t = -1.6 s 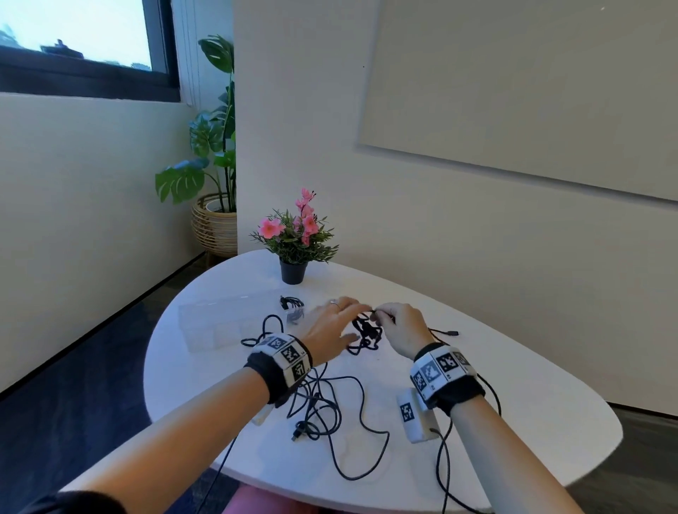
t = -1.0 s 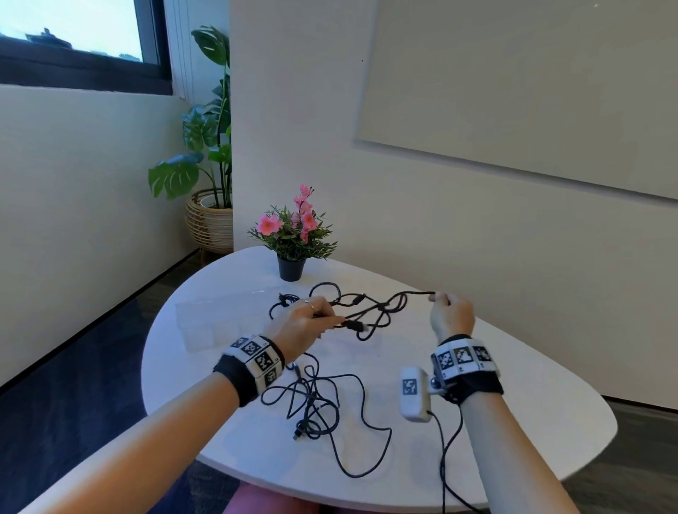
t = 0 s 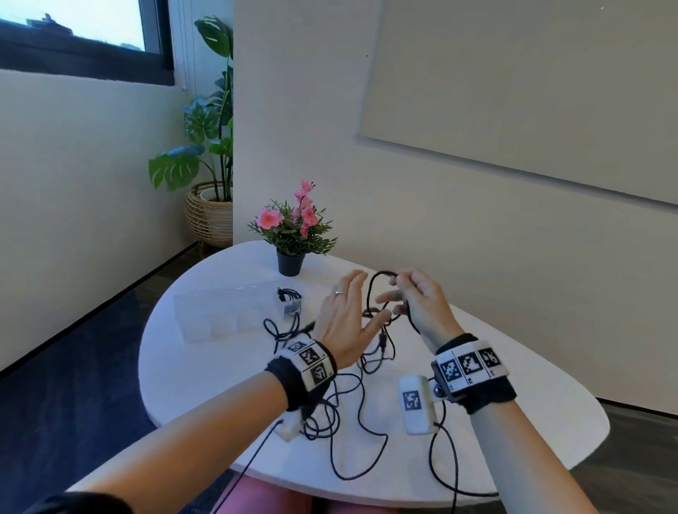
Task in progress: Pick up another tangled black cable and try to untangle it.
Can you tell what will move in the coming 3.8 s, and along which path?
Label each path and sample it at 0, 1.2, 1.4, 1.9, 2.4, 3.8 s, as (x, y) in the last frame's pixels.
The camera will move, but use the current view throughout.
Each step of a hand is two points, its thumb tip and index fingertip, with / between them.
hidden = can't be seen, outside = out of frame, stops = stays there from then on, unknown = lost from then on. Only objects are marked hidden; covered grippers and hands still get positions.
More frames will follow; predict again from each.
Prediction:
black USB cable: (376, 307) (356, 312) (353, 304) (450, 283) (370, 310) (361, 297)
tangled bunch of black cables: (366, 344) (347, 350) (341, 343) (401, 369) (393, 376) (389, 380)
left hand: (387, 310)/(366, 276) (342, 284)/(348, 284) (345, 289)/(343, 282) (276, 291)/(267, 305) (398, 358)/(373, 272) (341, 294)/(343, 293)
right hand: (399, 276)/(390, 283) (359, 329)/(376, 318) (369, 327)/(380, 333) (499, 284)/(491, 287) (376, 310)/(368, 311) (393, 303)/(389, 300)

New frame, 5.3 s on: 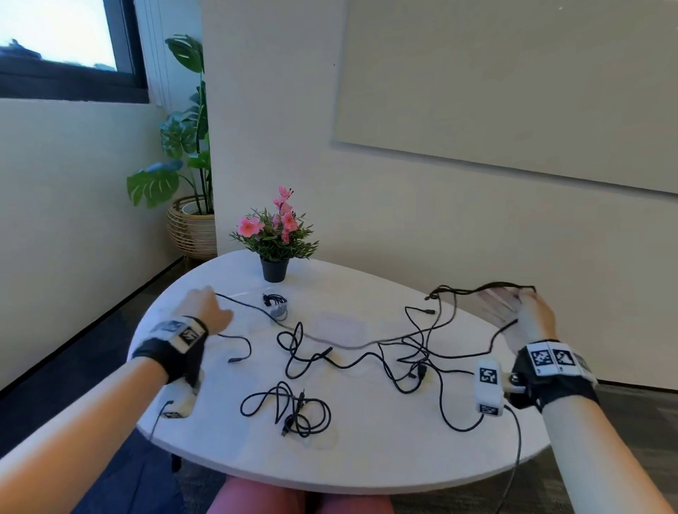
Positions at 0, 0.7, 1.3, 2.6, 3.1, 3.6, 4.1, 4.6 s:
black USB cable: (371, 341) (386, 301) (341, 292) (344, 334) (336, 305) (345, 319) (340, 311) (358, 328)
tangled bunch of black cables: (403, 358) (387, 358) (418, 342) (374, 362) (374, 342) (366, 346) (351, 348) (364, 348)
left hand: (225, 311)/(209, 300) (362, 311)/(364, 330) (165, 261)/(181, 275) (354, 319)/(349, 328) (309, 301)/(318, 316) (349, 319)/(348, 321) (337, 311)/(343, 312) (354, 336)/(351, 347)
right hand: (521, 294)/(508, 295) (419, 265)/(410, 269) (501, 309)/(491, 306) (348, 346)/(353, 338) (375, 317)/(396, 318) (358, 316)/(364, 319) (352, 303)/(351, 321) (371, 304)/(374, 321)

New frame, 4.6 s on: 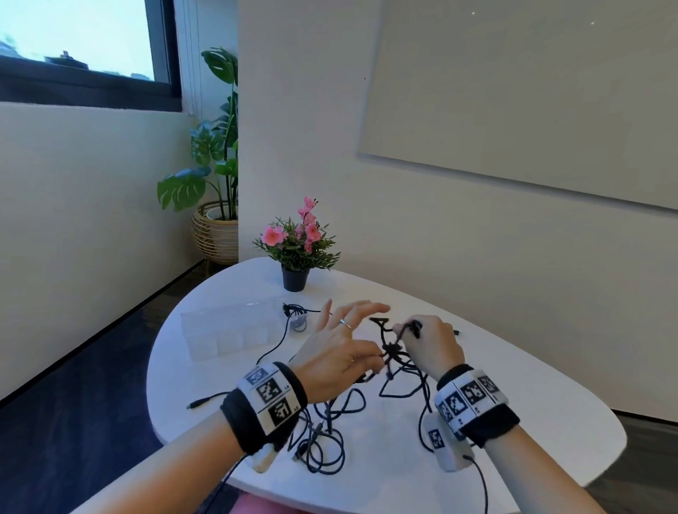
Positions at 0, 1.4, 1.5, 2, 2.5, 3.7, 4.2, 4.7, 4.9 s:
black USB cable: (383, 348) (349, 340) (352, 346) (353, 341) (356, 341) (355, 309) (358, 315) (356, 316) (352, 299)
tangled bunch of black cables: (390, 369) (361, 375) (362, 378) (359, 376) (359, 372) (362, 381) (364, 391) (361, 389) (389, 374)
loosely looped black cable: (319, 445) (319, 445) (319, 445) (319, 445) (319, 445) (346, 439) (364, 440) (356, 446) (368, 431)
left hand: (381, 357)/(377, 368) (343, 335)/(341, 352) (348, 345)/(343, 360) (347, 341)/(341, 350) (347, 342)/(348, 352) (358, 331)/(373, 342) (369, 335)/(377, 334) (365, 331)/(358, 306) (323, 286)/(346, 293)
right hand: (397, 323)/(400, 340) (362, 339)/(347, 344) (364, 340)/(349, 344) (365, 334)/(360, 334) (362, 339)/(360, 340) (386, 317)/(379, 318) (381, 322)/(375, 330) (403, 324)/(395, 334) (439, 316)/(432, 323)

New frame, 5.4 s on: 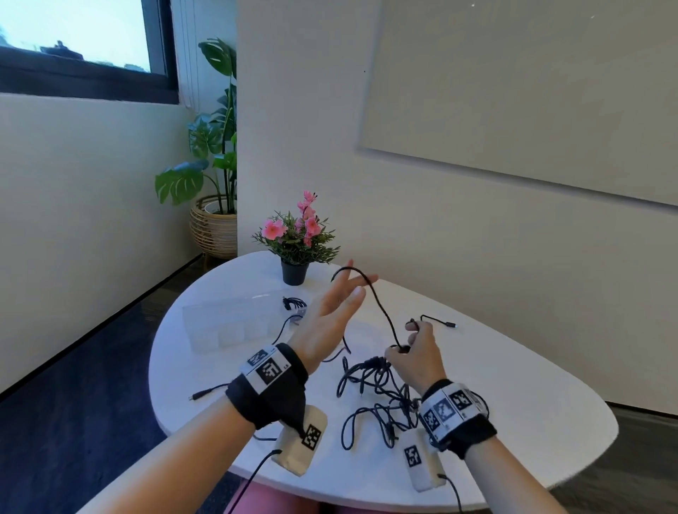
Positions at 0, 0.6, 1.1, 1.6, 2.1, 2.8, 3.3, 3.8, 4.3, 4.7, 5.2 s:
black USB cable: (362, 278) (276, 326) (324, 332) (307, 337) (378, 297) (329, 340) (335, 357) (330, 306) (280, 380) (325, 355) (292, 332)
tangled bunch of black cables: (381, 392) (436, 387) (436, 379) stops
left hand: (361, 287)/(374, 266) (280, 271)/(290, 258) (339, 305)/(352, 315) (314, 303)/(314, 332) (277, 302)/(272, 324) (202, 261)/(217, 271) (324, 348)/(298, 370) (283, 290)/(297, 315) (246, 286)/(267, 302) (348, 366)/(332, 382) (278, 301)/(312, 315)
right hand: (388, 346)/(407, 329) (474, 333)/(475, 337) (337, 303)/(319, 303) (332, 330)/(322, 348) (476, 296)/(464, 300) (394, 356)/(386, 374) (389, 328)/(386, 345) (386, 330)/(376, 330) (317, 395)/(306, 398) (345, 331)/(344, 335) (330, 365)/(318, 359)

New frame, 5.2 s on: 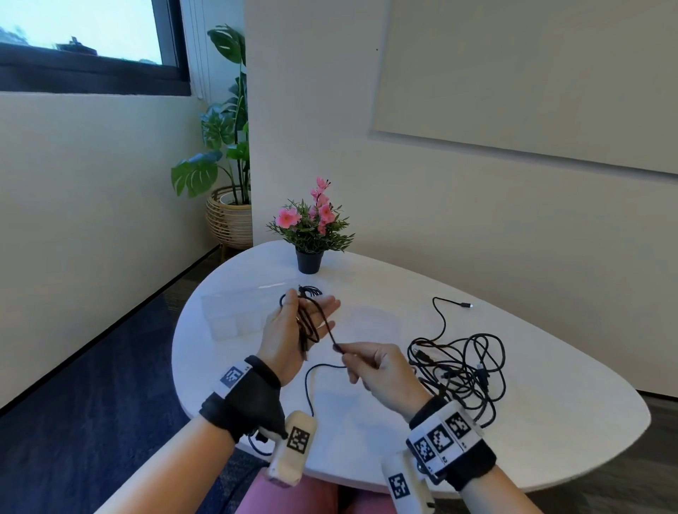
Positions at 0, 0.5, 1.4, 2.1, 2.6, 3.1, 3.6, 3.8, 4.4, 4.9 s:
black USB cable: (307, 320) (298, 322) (339, 358) (344, 346) (300, 310) (289, 302) (347, 338) (347, 346) (307, 298) (349, 338)
left hand: (293, 289)/(327, 303) (273, 285)/(316, 314) (351, 337)/(359, 362) (349, 330)/(348, 366) (288, 288)/(311, 311) (283, 275)/(293, 296) (363, 321)/(352, 357) (367, 348)/(351, 367) (302, 277)/(325, 290) (351, 319)/(345, 355)
right hand: (346, 352)/(334, 346) (337, 339)/(332, 356) (344, 330)/(341, 334) (365, 325)/(362, 340) (379, 327)/(373, 331) (349, 354)/(336, 350) (359, 323)/(359, 326) (360, 326)/(378, 322) (341, 354)/(345, 388) (358, 329)/(355, 337)

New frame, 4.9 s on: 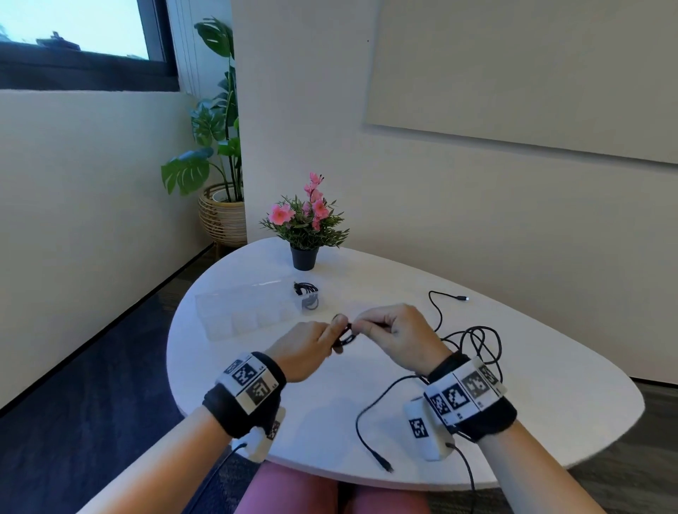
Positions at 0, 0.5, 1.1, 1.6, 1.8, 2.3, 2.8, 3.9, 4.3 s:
black USB cable: (345, 335) (326, 320) (285, 299) (343, 348) (345, 350) (355, 342) (368, 366) (376, 368) (354, 315)
left hand: (347, 315)/(342, 352) (337, 308)/(354, 310) (289, 274)/(294, 300) (336, 314)/(346, 349) (340, 319)/(349, 351) (353, 343)/(361, 352) (356, 362)/(364, 351) (364, 362)/(378, 351) (341, 320)/(351, 304)
right hand: (354, 325)/(351, 334) (368, 315)/(369, 319) (356, 353)/(349, 363) (342, 322)/(337, 312) (340, 321)/(345, 327) (358, 311)/(362, 322) (374, 325)/(367, 327) (364, 334)/(365, 336) (368, 331)/(356, 333)

